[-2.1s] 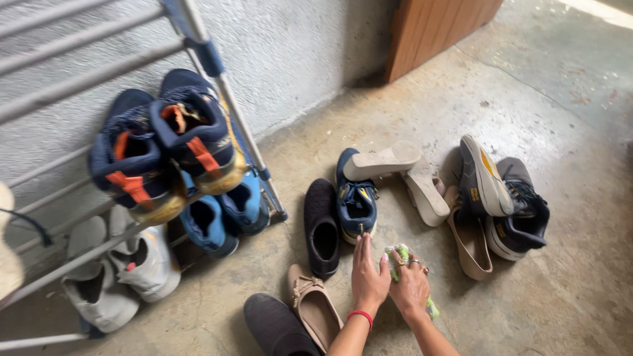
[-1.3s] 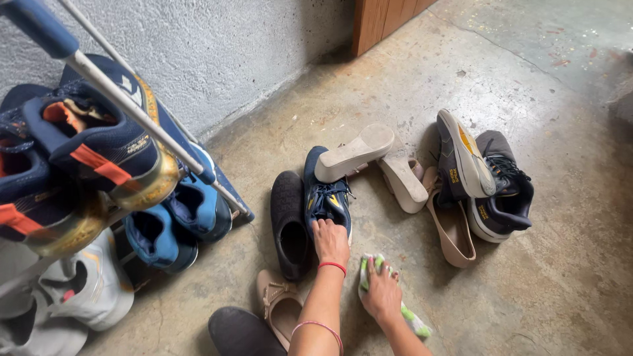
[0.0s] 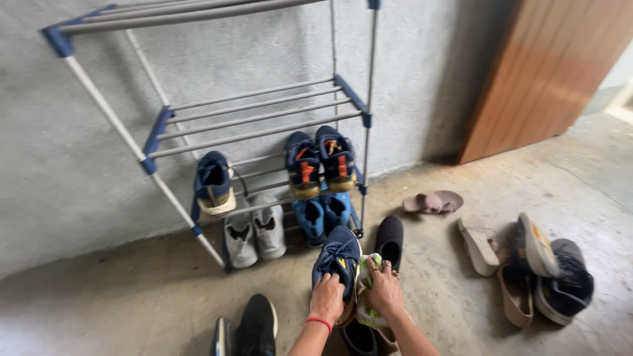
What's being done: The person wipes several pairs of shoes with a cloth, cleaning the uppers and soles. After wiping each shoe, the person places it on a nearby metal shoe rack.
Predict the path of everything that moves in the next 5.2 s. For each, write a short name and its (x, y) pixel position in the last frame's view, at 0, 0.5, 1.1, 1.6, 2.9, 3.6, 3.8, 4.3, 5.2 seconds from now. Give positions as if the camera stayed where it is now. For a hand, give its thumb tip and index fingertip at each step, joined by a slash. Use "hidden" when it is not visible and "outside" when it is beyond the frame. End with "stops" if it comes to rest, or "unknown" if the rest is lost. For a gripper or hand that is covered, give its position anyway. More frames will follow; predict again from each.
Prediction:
navy sneaker with cream sole: (338, 265) (309, 298) (309, 301) (313, 296) (293, 277) (296, 272) (299, 270) (280, 275) (275, 274)
green and white cloth: (369, 287) (327, 300) (316, 292) (320, 290) (312, 265) (333, 247) (356, 232) (308, 259) (312, 240)
left hand: (339, 296)/(341, 296) (301, 328)/(303, 328) (302, 294)/(300, 313) (289, 280)/(306, 281) (293, 283)/(305, 277) (292, 287)/(301, 282) (295, 291)/(298, 286) (304, 289)/(308, 282) (304, 292)/(310, 291)
right hand: (367, 292)/(369, 258) (331, 302)/(325, 271) (316, 297)/(312, 272) (324, 298)/(311, 274) (330, 284)/(310, 261) (345, 267)/(337, 259) (360, 253)/(357, 240) (321, 276)/(311, 265) (322, 264)/(294, 245)

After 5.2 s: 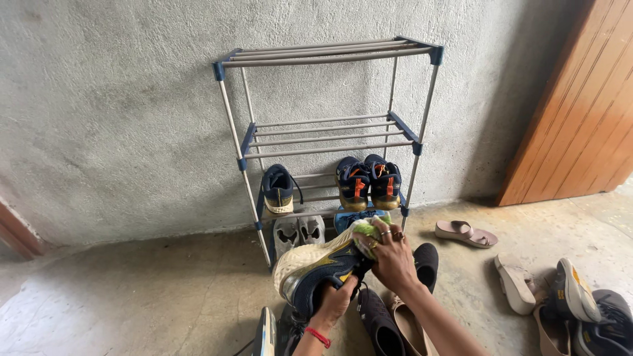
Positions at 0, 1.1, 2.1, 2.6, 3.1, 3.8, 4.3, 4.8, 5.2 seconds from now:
navy sneaker with cream sole: (324, 267) (348, 249) (340, 262) (339, 261) (336, 271) (337, 279) (340, 284) (340, 275) (333, 280)
green and white cloth: (369, 233) (384, 211) (386, 300) (385, 286) (386, 267) (351, 278) (367, 276) (343, 299) (358, 275)
left hand: (355, 276)/(359, 277) (313, 245)/(339, 238) (317, 266)/(328, 260) (321, 264)/(333, 260) (320, 265)/(338, 262) (324, 271)/(344, 269) (329, 276)/(340, 278) (321, 274)/(344, 277) (336, 282)/(343, 279)
right hand: (374, 254)/(355, 234) (378, 228)/(381, 208) (389, 308)/(379, 286) (388, 300)/(379, 282) (390, 277)/(382, 253) (357, 306)/(352, 260) (369, 284)/(372, 261) (351, 316)/(333, 291) (369, 289)/(364, 271)

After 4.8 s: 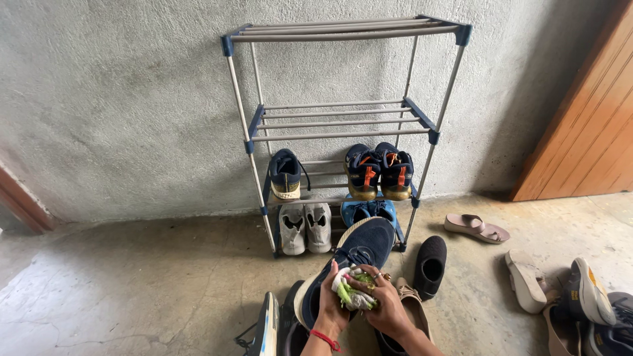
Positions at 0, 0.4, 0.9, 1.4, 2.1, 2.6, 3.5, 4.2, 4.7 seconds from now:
navy sneaker with cream sole: (351, 263) (344, 267) (338, 270) (345, 273) (340, 269) (336, 268) (326, 279) (345, 273) (347, 271)
green and white cloth: (354, 288) (370, 264) (376, 263) (402, 258) (384, 246) (376, 247) (349, 263) (398, 241) (368, 277)
left hand: (331, 261)/(355, 265) (347, 269)/(354, 267) (347, 273)/(352, 274) (344, 277)/(345, 278) (346, 276)/(346, 277) (351, 276)/(351, 277) (351, 288)/(354, 288) (326, 278)/(337, 277) (327, 277)/(336, 273)
right hand: (362, 305)/(344, 279) (381, 279)/(377, 260) (383, 281)/(381, 266) (395, 273)/(397, 250) (394, 262)/(385, 236) (390, 258)/(384, 244) (347, 274)/(333, 255) (404, 256)/(404, 230) (373, 300)/(367, 266)

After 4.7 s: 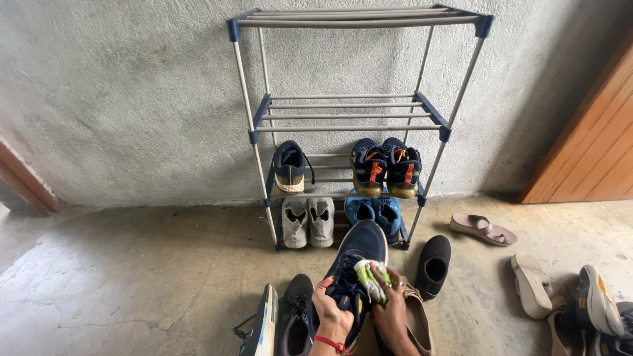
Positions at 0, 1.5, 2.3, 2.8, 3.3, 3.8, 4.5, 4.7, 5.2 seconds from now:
navy sneaker with cream sole: (350, 272) (373, 308) (356, 316) (353, 314) (333, 296) (327, 285) (329, 283) (331, 284) (335, 292)
green and white cloth: (372, 279) (383, 334) (365, 317) (357, 279) (376, 293) (354, 312) (350, 301) (353, 304) (363, 298)
left hand: (329, 277)/(339, 274) (361, 333)/(352, 330) (364, 333)/(358, 334) (338, 285)/(346, 292) (308, 273)/(317, 283) (301, 269)/(314, 276) (304, 270)/(315, 278) stops
right hand: (377, 303)/(371, 268) (393, 338)/(387, 314) (374, 327)/(370, 309) (369, 295)/(364, 276) (376, 310)/(380, 283) (351, 324)/(358, 308) (345, 311)/(348, 297) (349, 319)/(351, 301) (358, 303)/(365, 290)

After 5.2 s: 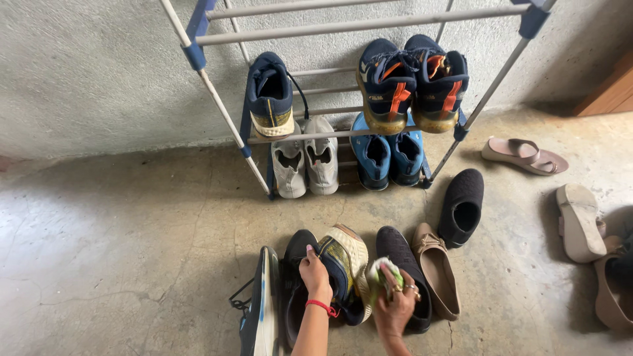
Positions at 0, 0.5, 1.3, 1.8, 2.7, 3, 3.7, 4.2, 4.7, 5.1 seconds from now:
navy sneaker with cream sole: (343, 269) (342, 264) (358, 289) (363, 300) (369, 316) (359, 335) (355, 276) (380, 298) (350, 251) (388, 268)
green and white cloth: (382, 278) (360, 295) (395, 260) (382, 295) (400, 302) (413, 335) (385, 284) (451, 277) (439, 312) (494, 296)
left hand: (307, 245)/(321, 256) (306, 252)/(321, 260) (333, 265)/(345, 267) (344, 267)/(356, 276) (348, 275)/(347, 302) (343, 282)/(339, 309) (387, 284)/(372, 301) (340, 298)/(385, 268) (342, 271)/(368, 247) (403, 295)/(413, 280)
right hand: (375, 284)/(383, 269) (355, 305)/(356, 283) (391, 279)/(389, 261) (399, 309)/(378, 299) (396, 300)/(377, 286) (394, 298)/(387, 295) (384, 300)/(392, 272) (449, 288)/(453, 247) (448, 320)/(436, 286) (496, 288)/(497, 256)

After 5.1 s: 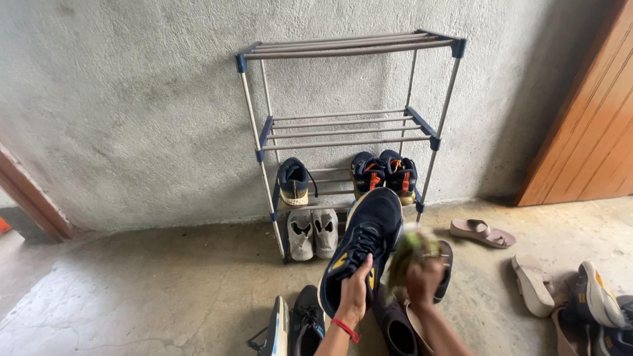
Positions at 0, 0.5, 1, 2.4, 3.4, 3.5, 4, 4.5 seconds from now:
navy sneaker with cream sole: (362, 249) (359, 256) (353, 264) (367, 242) (361, 247) (365, 248) (355, 262) (351, 267)
green and white cloth: (410, 255) (381, 229) (364, 244) (386, 212) (384, 252) (417, 249) (387, 230) (380, 245)
left hand: (369, 260)/(376, 259) (385, 269)/(384, 258) (381, 279)/(381, 267) (352, 241)/(369, 234) (345, 249)/(364, 243) (345, 251)/(361, 242) (373, 263)/(381, 260) (383, 276)/(385, 273)
right hand: (411, 251)/(408, 235) (388, 242)/(383, 228) (354, 262)/(350, 250) (381, 241)/(384, 209) (394, 266)/(388, 247) (409, 255)/(417, 238) (399, 245)/(384, 231) (396, 249)/(374, 240)

